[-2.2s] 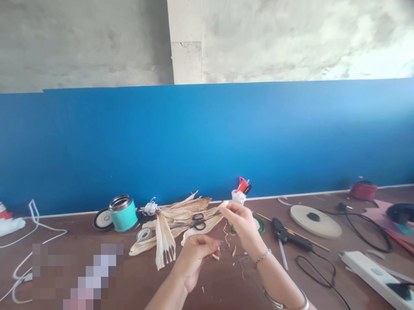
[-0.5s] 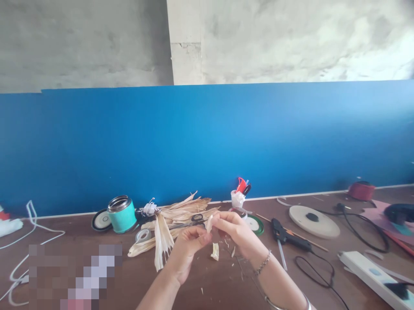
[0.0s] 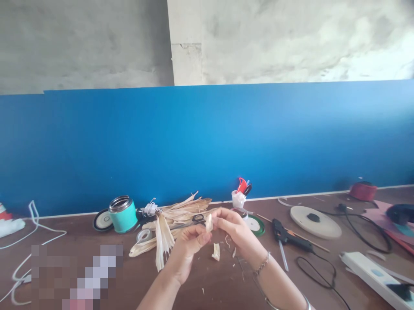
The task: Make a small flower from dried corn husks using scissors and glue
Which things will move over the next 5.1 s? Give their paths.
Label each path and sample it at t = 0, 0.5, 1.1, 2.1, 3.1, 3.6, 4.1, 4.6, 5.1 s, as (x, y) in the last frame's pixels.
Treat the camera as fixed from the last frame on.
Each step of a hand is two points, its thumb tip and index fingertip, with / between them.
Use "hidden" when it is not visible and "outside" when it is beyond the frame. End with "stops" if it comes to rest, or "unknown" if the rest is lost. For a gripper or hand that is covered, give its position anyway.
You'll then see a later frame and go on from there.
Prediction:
small corn husk flower: (209, 223) (206, 224) (207, 223) (204, 220) (207, 220) (207, 218) (206, 218) (192, 218) (186, 230)
left hand: (210, 234)/(207, 243) (206, 233)/(204, 241) (209, 232)/(205, 243) (207, 230)/(203, 241) (206, 231)/(205, 238) (205, 227)/(207, 236) (207, 229)/(207, 233) (194, 226)/(195, 228) (188, 238)/(189, 240)
right hand: (213, 219)/(211, 221) (212, 226)/(206, 229) (208, 217)/(209, 223) (214, 215)/(210, 221) (206, 226)/(208, 231) (207, 224)/(209, 228) (206, 223)/(209, 227) (263, 222)/(257, 222) (293, 238)/(286, 227)

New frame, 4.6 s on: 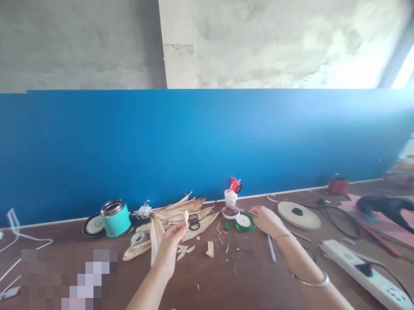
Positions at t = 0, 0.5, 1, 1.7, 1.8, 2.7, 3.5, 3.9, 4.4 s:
small corn husk flower: (186, 217) (180, 230) (180, 230) (183, 233) (184, 233) (192, 239) (191, 240) (187, 243) (182, 248)
black hot glue gun: (272, 225) (271, 224) (225, 214) (206, 246) (207, 245) (206, 250) (204, 254) (205, 244) (208, 253)
left hand: (189, 225)/(189, 227) (183, 237)/(183, 239) (181, 236)/(183, 243) (187, 239)/(187, 252) (186, 239)/(187, 253) (190, 244)/(189, 254) (190, 246)/(190, 253) (184, 248)/(189, 254) (181, 242)/(183, 248)
right hand: (253, 218)/(247, 218) (280, 231)/(273, 221) (220, 219)/(221, 219) (207, 250)/(208, 253) (205, 251)/(206, 254) (206, 250)/(207, 249) (208, 254)/(206, 249) (212, 248)/(208, 245) (218, 259)/(211, 261)

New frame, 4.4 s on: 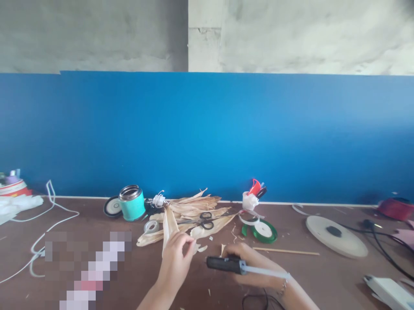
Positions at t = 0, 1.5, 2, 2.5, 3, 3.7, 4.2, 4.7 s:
small corn husk flower: (195, 248) (189, 224) (191, 225) (192, 226) (190, 225) (196, 228) stops
black hot glue gun: (226, 264) (282, 241) (295, 251) (307, 259) (317, 269) stops
left hand: (195, 242)/(196, 249) (190, 232)/(192, 241) (189, 234)/(191, 242) (191, 234)/(191, 240) (189, 234)/(191, 242) (197, 235)/(199, 245) (197, 239)/(198, 247) (198, 240)/(198, 247)
right hand: (236, 271)/(227, 271) (273, 240)/(265, 242) (279, 243)/(269, 233) (327, 272)/(308, 237) (212, 248)/(206, 249) (203, 233)/(202, 234) (206, 236)/(203, 236) (205, 237)/(202, 237)

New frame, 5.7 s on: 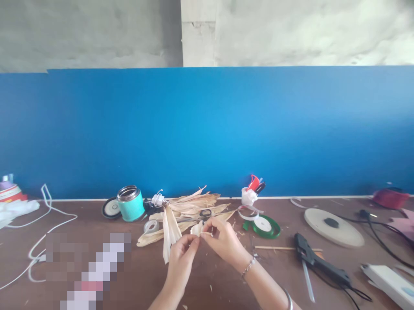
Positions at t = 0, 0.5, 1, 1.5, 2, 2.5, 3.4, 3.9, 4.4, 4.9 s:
small corn husk flower: (197, 229) (197, 229) (197, 227) (197, 227) (194, 227) (197, 228) (186, 222) (190, 225) stops
small corn husk petal: hidden hidden hidden hidden hidden hidden (195, 242) (195, 227) stops
left hand: (199, 237)/(202, 244) (200, 238)/(202, 246) (197, 237)/(199, 243) (196, 238)/(196, 243) (193, 235)/(193, 238) (196, 239)/(197, 242) (187, 232)/(187, 234) (192, 234)/(193, 238) (195, 236)/(196, 240) (196, 236)/(197, 240)
right hand: (207, 235)/(205, 236) (207, 235)/(205, 236) (203, 237)/(201, 227) (198, 235)/(198, 240) (199, 233)/(198, 234) (200, 234)/(204, 239) (203, 242)/(199, 245) (196, 231)/(200, 233) stops

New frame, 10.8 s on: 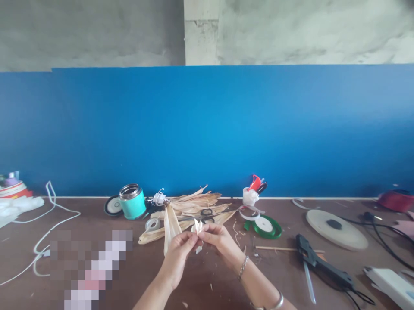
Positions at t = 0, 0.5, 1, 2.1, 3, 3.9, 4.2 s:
small corn husk flower: (197, 226) (196, 227) (196, 228) (191, 223) (200, 233) (207, 245) (206, 241)
left hand: (198, 234)/(201, 241) (197, 235)/(200, 241) (198, 236)/(196, 246) (192, 230)/(194, 238) (206, 244)/(204, 249) (211, 250)/(211, 256) (208, 249)/(209, 254)
right hand: (200, 233)/(201, 237) (202, 234)/(202, 237) (202, 236)/(201, 241) (209, 231)/(206, 236) (337, 275)/(316, 256) (214, 251)/(212, 255) (212, 250)/(213, 255)

